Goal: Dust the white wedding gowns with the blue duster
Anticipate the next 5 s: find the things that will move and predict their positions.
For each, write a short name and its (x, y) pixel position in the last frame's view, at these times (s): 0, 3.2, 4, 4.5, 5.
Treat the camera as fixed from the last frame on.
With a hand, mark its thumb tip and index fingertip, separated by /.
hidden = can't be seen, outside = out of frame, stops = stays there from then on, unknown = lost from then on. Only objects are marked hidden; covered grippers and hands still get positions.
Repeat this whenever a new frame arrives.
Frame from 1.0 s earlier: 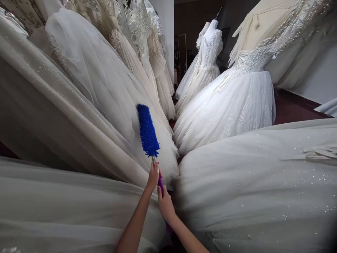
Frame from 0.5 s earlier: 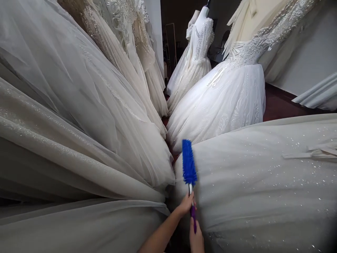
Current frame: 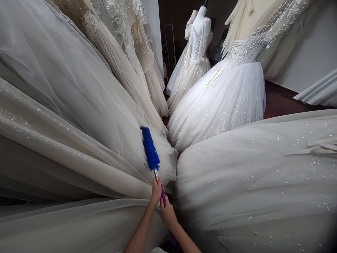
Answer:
blue duster with purple handle: (155, 169) outside outside outside outside
left hand: (161, 176)/(161, 181) outside outside outside outside

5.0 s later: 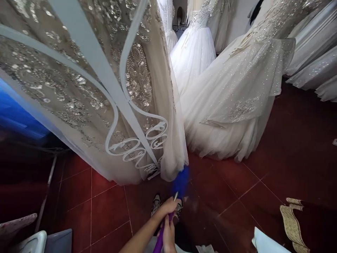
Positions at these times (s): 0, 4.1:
blue duster with purple handle: (176, 195) (73, 163)
left hand: (183, 196)/(181, 201) (69, 165)/(69, 165)

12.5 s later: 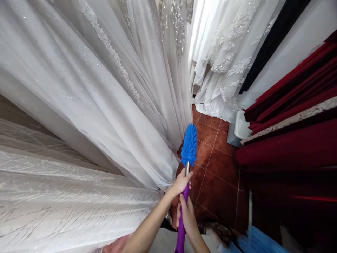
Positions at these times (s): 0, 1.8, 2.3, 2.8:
blue duster with purple handle: (188, 165) hidden (168, 108) (188, 153)

